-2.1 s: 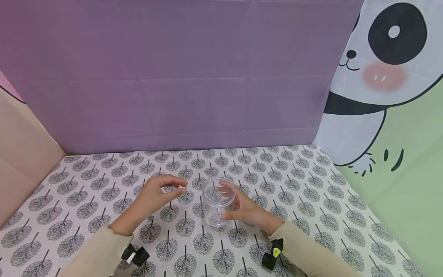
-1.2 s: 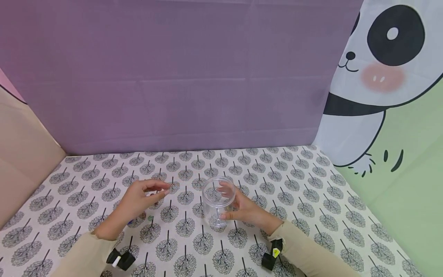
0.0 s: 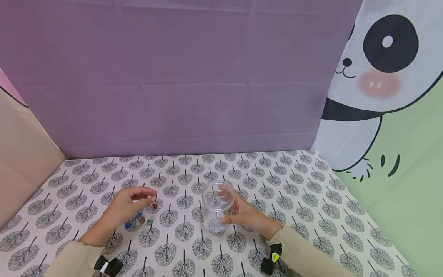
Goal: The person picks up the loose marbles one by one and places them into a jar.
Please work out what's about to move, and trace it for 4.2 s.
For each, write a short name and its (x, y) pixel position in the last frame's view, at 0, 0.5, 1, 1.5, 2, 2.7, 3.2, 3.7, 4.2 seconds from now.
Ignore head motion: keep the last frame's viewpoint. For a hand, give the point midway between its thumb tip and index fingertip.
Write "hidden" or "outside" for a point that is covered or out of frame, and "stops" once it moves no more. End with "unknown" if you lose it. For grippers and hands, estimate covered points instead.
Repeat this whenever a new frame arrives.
left hand: (152, 195) (143, 195) (138, 196) (137, 199) (139, 203) (139, 205) stops

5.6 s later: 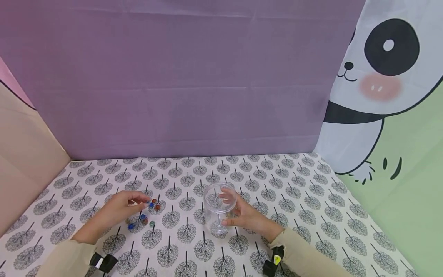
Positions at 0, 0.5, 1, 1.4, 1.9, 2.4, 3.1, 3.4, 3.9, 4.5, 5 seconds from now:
light blue glass marble: (147, 203) (153, 201) (159, 200) (165, 200) (170, 200) (177, 199) (187, 197) (190, 195) (196, 194) (202, 191) (206, 191)
left hand: (147, 201) (151, 200) (157, 199) (161, 199) (166, 199) (174, 198) (183, 196) (186, 194) (191, 192) (197, 190) (201, 190)

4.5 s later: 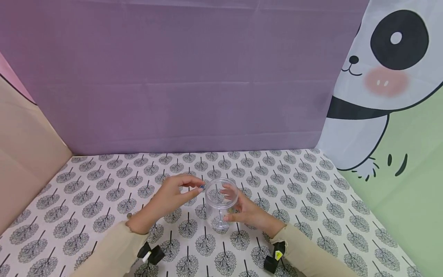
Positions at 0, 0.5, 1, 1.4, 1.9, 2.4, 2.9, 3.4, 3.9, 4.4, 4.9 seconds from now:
light blue glass marble: (204, 187) (207, 187) (209, 187) (212, 187) (212, 187) (213, 188) (211, 204) (210, 221) stops
left hand: (198, 186) (202, 186) (204, 186) (207, 186) (208, 186) (208, 186) (208, 186) (201, 186) (187, 186) (176, 185) (169, 187)

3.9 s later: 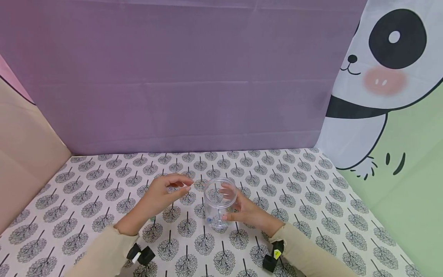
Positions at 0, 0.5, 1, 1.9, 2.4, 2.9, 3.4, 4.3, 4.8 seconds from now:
left hand: (187, 185) (175, 185) (168, 186) (163, 190) (160, 192) (156, 193) (152, 194) stops

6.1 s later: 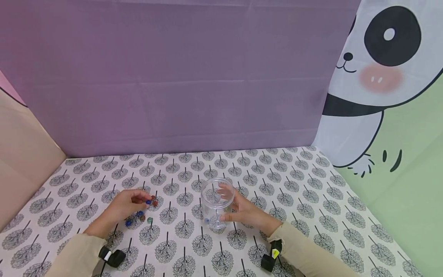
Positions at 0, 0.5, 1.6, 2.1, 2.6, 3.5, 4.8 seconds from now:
dark blue glass marble: (149, 202) (149, 202) (150, 200) (152, 199) (156, 196) (164, 195) (176, 193)
left hand: (147, 201) (147, 202) (147, 200) (150, 199) (153, 196) (161, 194) (173, 193)

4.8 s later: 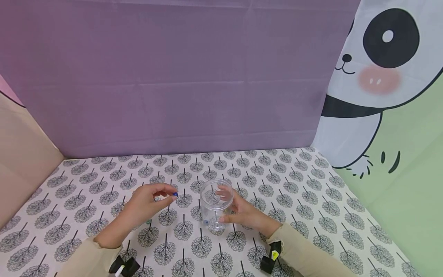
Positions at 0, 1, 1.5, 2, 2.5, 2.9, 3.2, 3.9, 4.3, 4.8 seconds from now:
dark blue glass marble: (175, 195) (187, 193) (196, 191) (200, 190) (204, 191) (206, 192) (208, 195) (218, 227) stops
left hand: (172, 194) (183, 193) (192, 190) (197, 189) (201, 191) (201, 191) (201, 192) (201, 192) (198, 191) (190, 193)

